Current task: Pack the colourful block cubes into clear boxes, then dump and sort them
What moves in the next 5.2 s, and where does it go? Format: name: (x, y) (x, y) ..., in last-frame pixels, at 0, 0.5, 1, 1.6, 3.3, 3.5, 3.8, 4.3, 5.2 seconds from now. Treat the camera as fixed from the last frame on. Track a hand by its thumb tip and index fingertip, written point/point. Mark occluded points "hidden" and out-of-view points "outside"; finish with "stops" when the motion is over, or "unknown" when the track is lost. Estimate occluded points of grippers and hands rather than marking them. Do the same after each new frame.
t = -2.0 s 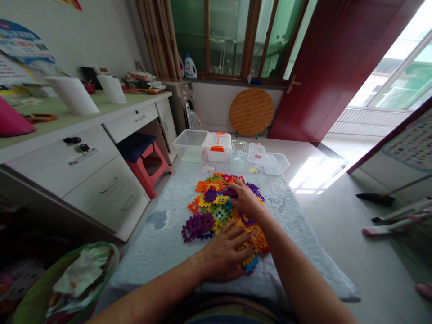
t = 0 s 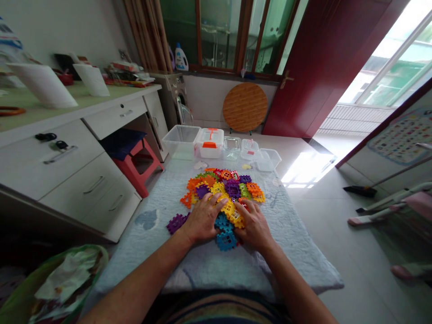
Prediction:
pile of colourful interlocking block tiles: (223, 203) (224, 198) (219, 200) (221, 202) (220, 211) (220, 211) (220, 212) (220, 212) (216, 212)
left hand: (219, 226)/(229, 201) (225, 197)/(223, 186) (209, 183)/(204, 175) (204, 216)/(199, 181) (206, 170)/(201, 172) unknown
right hand: (238, 226)/(233, 205) (236, 197)/(233, 186) (234, 180)/(234, 180) (226, 167)/(231, 164) (253, 201)/(258, 182) (251, 214)/(255, 186) (238, 226)/(239, 186) (235, 200)/(229, 181) (215, 198)/(211, 176)

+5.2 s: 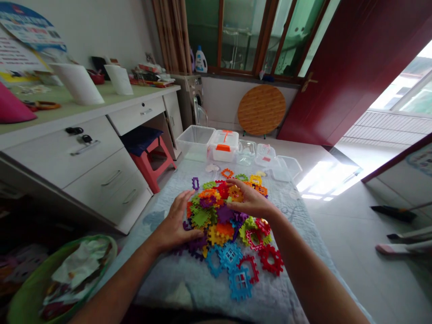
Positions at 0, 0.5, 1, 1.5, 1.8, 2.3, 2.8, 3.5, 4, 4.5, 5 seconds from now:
pile of colourful interlocking block tiles: (226, 223) (222, 222) (225, 225) (226, 223) (229, 226) (234, 231) (231, 222) (230, 216) (226, 218) stops
left hand: (204, 231)/(197, 192) (189, 184)/(188, 179) (209, 203)/(208, 189) (200, 266)/(200, 216) (204, 246)/(203, 210) (203, 232)/(207, 208) outside/(254, 269) (231, 251)/(237, 233) (223, 232)/(222, 213) (229, 240)/(224, 216) (228, 242)/(231, 222)
right hand: (226, 208)/(223, 183) (237, 214)/(225, 198) (231, 188)/(228, 178) unknown

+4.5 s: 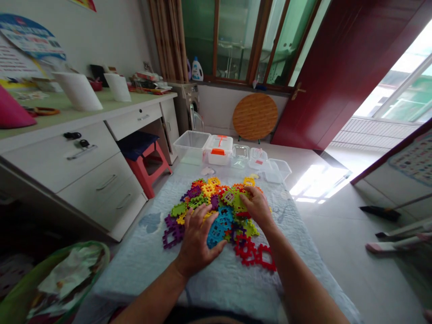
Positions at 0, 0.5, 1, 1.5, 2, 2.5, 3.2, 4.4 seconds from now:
pile of colourful interlocking block tiles: (217, 216) (219, 216) (219, 214) (218, 218) (222, 219) (222, 221) (219, 220) (226, 225)
left hand: (223, 238)/(218, 215) (222, 239)/(225, 220) (224, 236)/(225, 219) (222, 232)/(219, 208) (221, 235)/(222, 218) (177, 214)/(175, 207) (194, 186)/(195, 184) unknown
right hand: (242, 196)/(241, 191) (233, 199)/(229, 195) (248, 180)/(248, 176) (247, 193)/(249, 195) (256, 210)/(252, 212) (259, 198)/(256, 201) (258, 200)/(253, 199) (257, 200)/(253, 196)

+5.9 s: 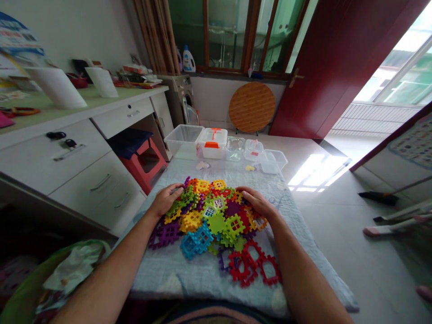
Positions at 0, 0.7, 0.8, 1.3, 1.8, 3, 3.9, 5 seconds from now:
pile of colourful interlocking block tiles: (213, 222) (210, 220) (210, 221) (209, 217) stops
left hand: (183, 189)/(184, 186) (180, 191)/(182, 188) (180, 191)/(181, 188) (180, 193)/(181, 189) (181, 194)/(182, 190) (179, 193)/(182, 191) (162, 188)/(166, 192) (174, 191)/(178, 189)
right hand: (242, 192)/(236, 190) (244, 293)/(251, 228) (239, 295)/(246, 232) (241, 252)/(238, 219) (246, 215)/(240, 216) (235, 202)/(231, 194) (220, 226)/(214, 222) (204, 220)/(203, 205)

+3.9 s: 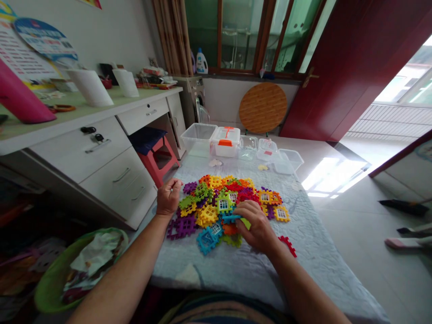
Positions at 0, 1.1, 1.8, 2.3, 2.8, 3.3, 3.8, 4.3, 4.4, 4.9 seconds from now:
solid purple block tile: hidden hidden hidden (240, 189) (240, 189) (240, 190) (252, 197) (252, 197) (252, 197) (237, 201)
left hand: (181, 182)/(183, 186) (191, 185)/(194, 184) (189, 184)/(192, 184) (187, 190)/(192, 184) (191, 191)/(192, 186) (189, 188)/(188, 185) (189, 188)/(189, 184) (189, 183)/(188, 178) (196, 183)/(196, 179) (232, 194)/(233, 188)
right hand: (238, 220)/(231, 216) (220, 214)/(218, 199) (216, 203)/(211, 194) (246, 190)/(243, 190) (254, 203)/(251, 200) (240, 199)/(239, 183) (250, 204)/(249, 190) (251, 205)/(249, 190) (251, 205)/(249, 189) (237, 212)/(233, 192)

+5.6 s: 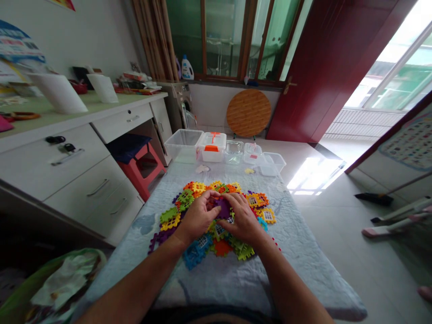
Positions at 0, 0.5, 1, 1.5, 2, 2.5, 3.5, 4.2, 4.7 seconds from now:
solid purple block tile: (222, 208) (259, 189) (275, 189) (276, 189) (278, 190) (278, 190) (278, 190) (278, 190) hidden
left hand: (223, 208)/(222, 198) (201, 193)/(198, 182) (179, 193)/(177, 190) stops
right hand: (220, 221)/(218, 198) (257, 199)/(254, 184) (275, 199)/(272, 185) (279, 197)/(272, 186) (254, 200)/(251, 190) (252, 197)/(246, 191) (212, 212)/(201, 209) (250, 202)/(241, 192) (266, 195)/(260, 189)

